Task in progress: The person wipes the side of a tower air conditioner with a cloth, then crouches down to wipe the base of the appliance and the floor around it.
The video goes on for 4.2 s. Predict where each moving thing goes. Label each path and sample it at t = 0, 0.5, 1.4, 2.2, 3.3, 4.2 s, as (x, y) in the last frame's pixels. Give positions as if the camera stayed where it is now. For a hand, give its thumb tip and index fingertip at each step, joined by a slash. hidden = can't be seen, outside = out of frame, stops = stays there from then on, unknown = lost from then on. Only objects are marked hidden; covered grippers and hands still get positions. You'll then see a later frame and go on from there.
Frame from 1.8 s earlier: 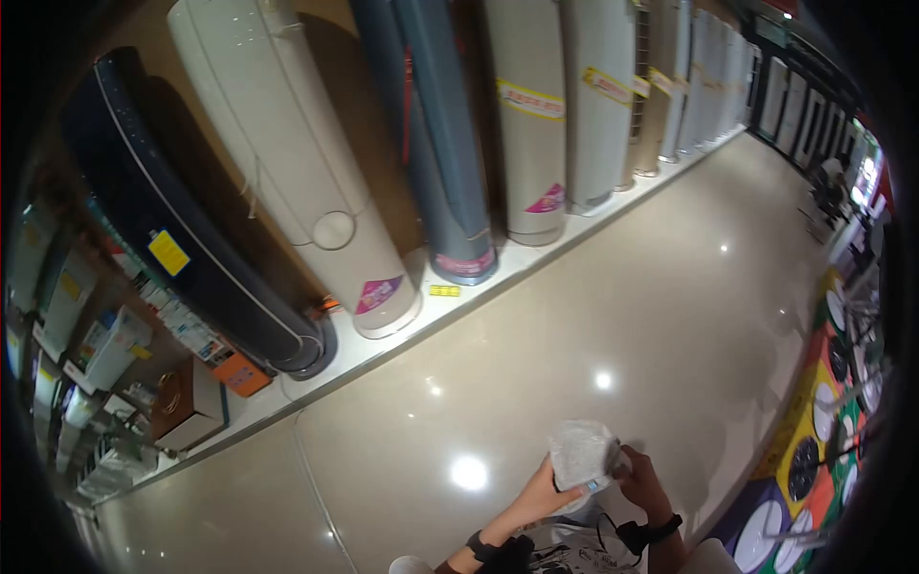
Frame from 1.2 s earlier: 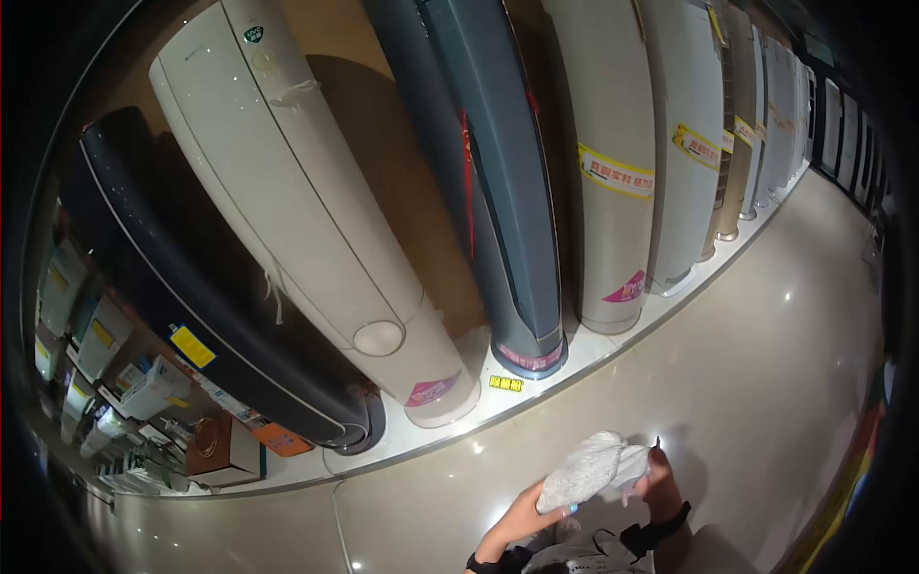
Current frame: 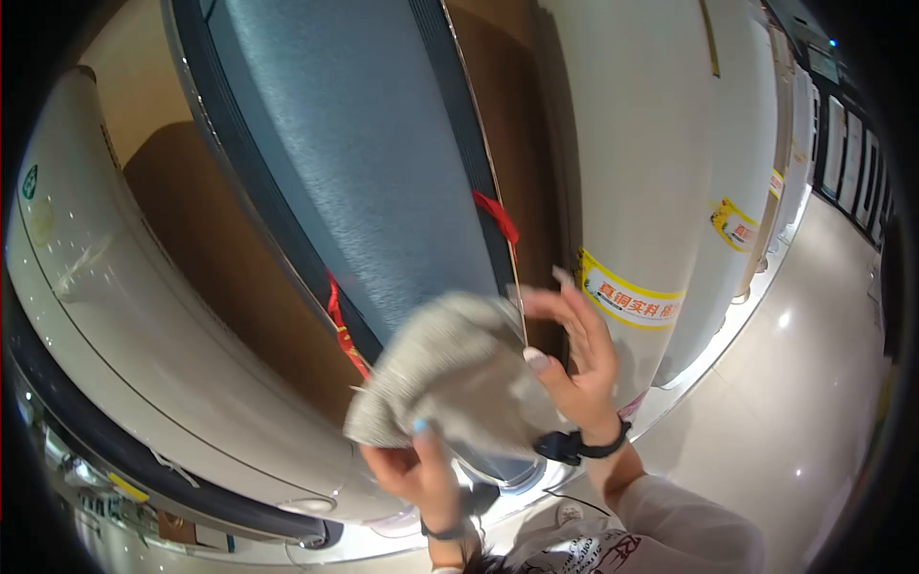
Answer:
light gray cleaning cloth: (445, 373) (434, 420) (478, 368) (506, 298) (447, 358) (465, 410)
left hand: (424, 418)/(377, 397) (473, 424)/(442, 398) (509, 369)/(476, 348) (549, 310)/(521, 288) (494, 373)/(459, 356) (524, 404)/(497, 379)
right hand: (525, 357)/(546, 289) (456, 456)/(450, 420) (535, 406)/(511, 372) (522, 303)/(503, 265) (478, 373)/(462, 341) (489, 429)/(467, 424)

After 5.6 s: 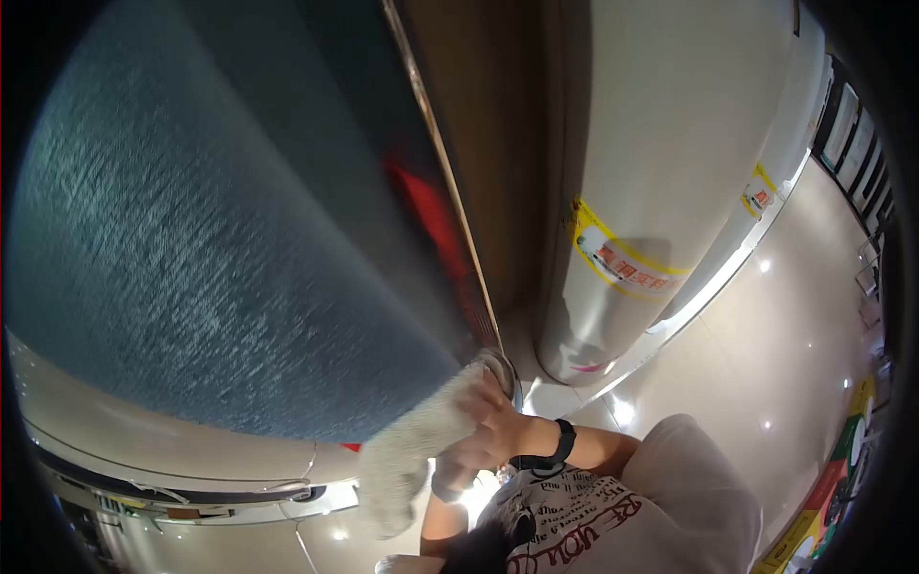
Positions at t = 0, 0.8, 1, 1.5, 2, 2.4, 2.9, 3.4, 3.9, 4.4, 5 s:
light gray cleaning cloth: (416, 445) (485, 301) (504, 332) (466, 208) (522, 356) (550, 372) (565, 387) (449, 474) (378, 490) (304, 388) (237, 371)
left hand: (473, 429)/(460, 407) (521, 353)/(510, 331) (542, 349)/(526, 343) (549, 253)/(500, 237) (548, 381)/(529, 379) (582, 412)/(562, 384) (546, 438)/(548, 425) (442, 497)/(434, 476) (363, 494)/(364, 485) (344, 384)/(312, 366) (288, 385)/(260, 356)
right hand: (450, 459)/(430, 446) (489, 324)/(479, 296) (489, 370)/(478, 350) (450, 219)/(436, 188) (520, 362)/(510, 356) (569, 345)/(536, 311) (581, 349)/(567, 328) (479, 498)/(452, 440) (413, 494)/(400, 470) (309, 414)/(298, 378) (262, 428)/(258, 370)

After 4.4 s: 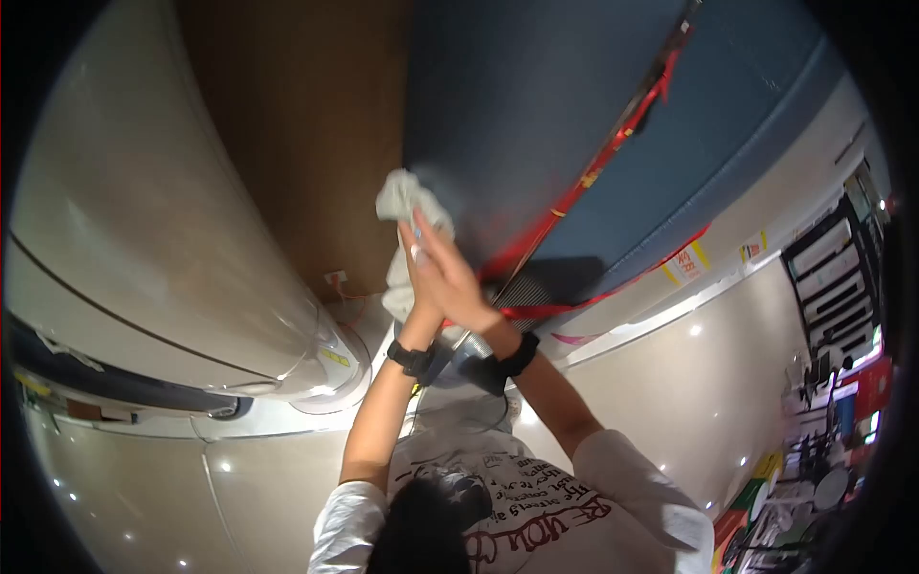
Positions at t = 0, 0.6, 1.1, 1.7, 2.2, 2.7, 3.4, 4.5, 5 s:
light gray cleaning cloth: (409, 230) (426, 139) (425, 307) (440, 309) (440, 344) (415, 358) (408, 364) (414, 368) (444, 396)
left hand: (456, 243)/(427, 208) (501, 187)/(472, 138) (443, 331)/(425, 306) (497, 343)/(468, 307) (478, 366)/(458, 346) (438, 365)/(428, 358) (415, 365)/(413, 365) (423, 376)/(418, 368) (444, 387)/(434, 381)
right hand: (415, 262)/(418, 211) (487, 216)/(493, 145) (431, 332)/(431, 302) (478, 344)/(470, 315) (465, 366)/(458, 347) (416, 368)/(417, 352) (413, 368)/(412, 360) (422, 377)/(425, 369) (447, 390)/(449, 385)

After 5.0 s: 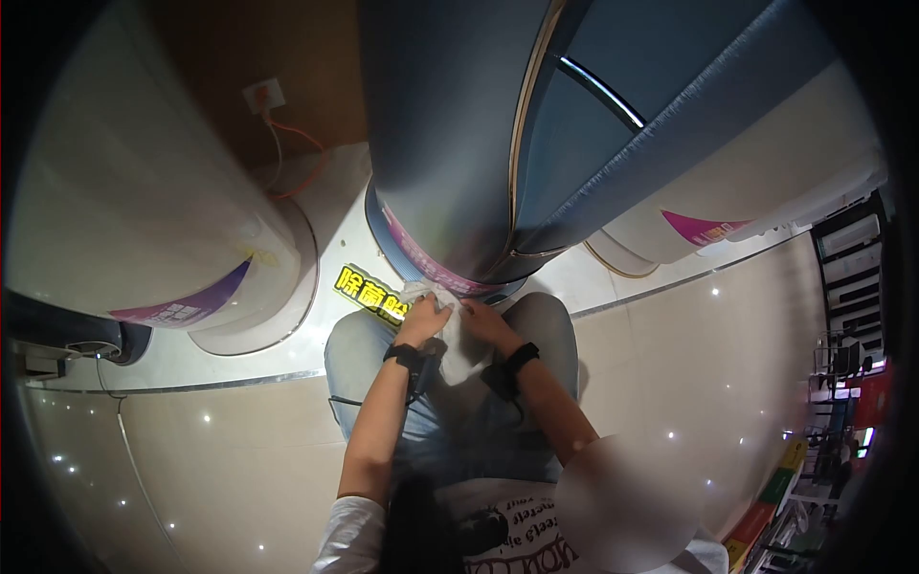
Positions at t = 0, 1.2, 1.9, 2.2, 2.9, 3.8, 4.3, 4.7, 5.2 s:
light gray cleaning cloth: (451, 327) (454, 328) (630, 282) (707, 176) (593, 247) (665, 214) (614, 240) (570, 355) (572, 460)
left hand: (450, 308)/(432, 296) (439, 300)/(435, 292) (450, 296)/(462, 278) (623, 285)/(636, 223) (516, 352)/(518, 322) (588, 318)/(607, 264) (567, 319)/(588, 288) (354, 383)/(340, 360) (388, 485)/(385, 477)
right hand: (458, 313)/(461, 304) (471, 298)/(464, 290) (683, 301)/(681, 279) (659, 194)/(655, 181) (571, 263)/(576, 254) (584, 271)/(613, 230) (602, 246)/(596, 234) (580, 396)/(571, 398) (574, 485)/(589, 503)

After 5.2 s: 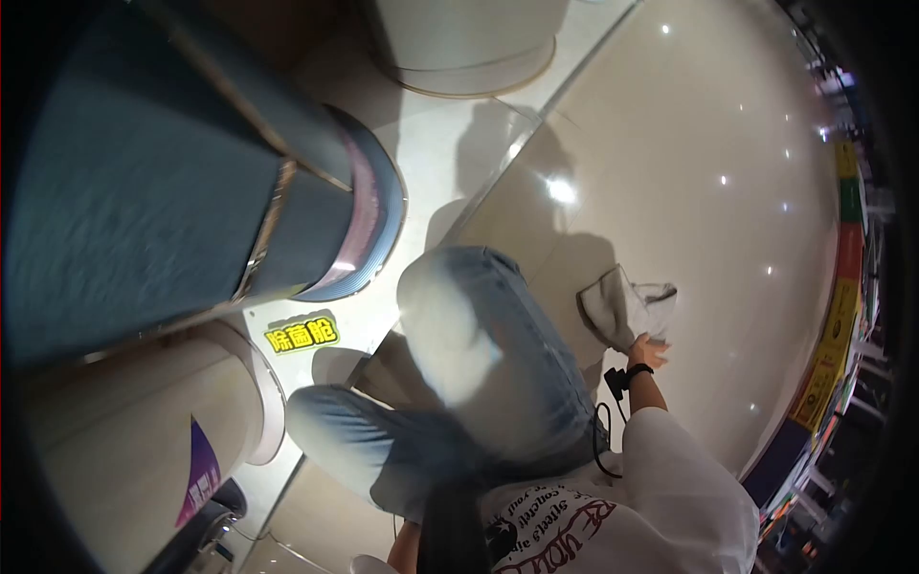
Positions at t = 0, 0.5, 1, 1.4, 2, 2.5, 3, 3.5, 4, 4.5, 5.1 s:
light gray cleaning cloth: (626, 307) (613, 313) (656, 310) (652, 308) (631, 249) (447, 194) (470, 202) (444, 180) (445, 224) (469, 203) (455, 223)
left hand: (453, 463)/(450, 454) (432, 434)/(427, 427) (415, 429)/(413, 424) (442, 282)/(442, 261) (455, 269)/(472, 244) (457, 236)/(441, 210) (479, 261)/(461, 222) (453, 227)/(433, 199) (452, 274)/(441, 254) (457, 260)/(453, 228) (439, 267)/(431, 232)
right hand: (644, 334)/(672, 344) (643, 320)/(659, 310) (683, 304)/(698, 293) (683, 300)/(693, 281) (665, 258)/(672, 248) (459, 207)/(442, 177) (489, 214)/(470, 183) (451, 182)/(439, 153) (472, 245)/(441, 210) (498, 209)/(475, 164) (496, 200)/(462, 185)

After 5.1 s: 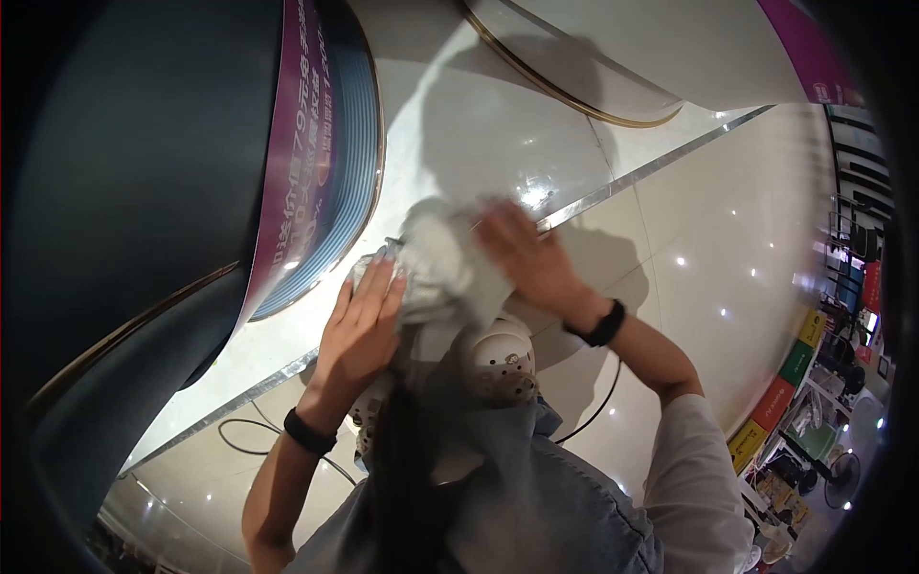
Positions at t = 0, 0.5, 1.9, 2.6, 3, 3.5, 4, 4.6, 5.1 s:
light gray cleaning cloth: (438, 273) (467, 225) (399, 273) (445, 242) (360, 304) (487, 224) (481, 180) (503, 122) (449, 100)
left hand: (387, 328)/(398, 278) (399, 323)/(401, 275) (376, 338)/(383, 306) (419, 333)/(416, 279) (339, 348)/(323, 328) (460, 313)/(461, 237) (455, 258)/(425, 186) (502, 169)/(470, 124) (446, 25)/(406, 7)
right hand: (507, 257)/(476, 220) (457, 312)/(441, 251) (424, 335)/(383, 332) (472, 299)/(454, 242) (365, 339)/(339, 324) (533, 215)/(533, 159) (440, 211)/(435, 146) (494, 133)/(475, 91) outside

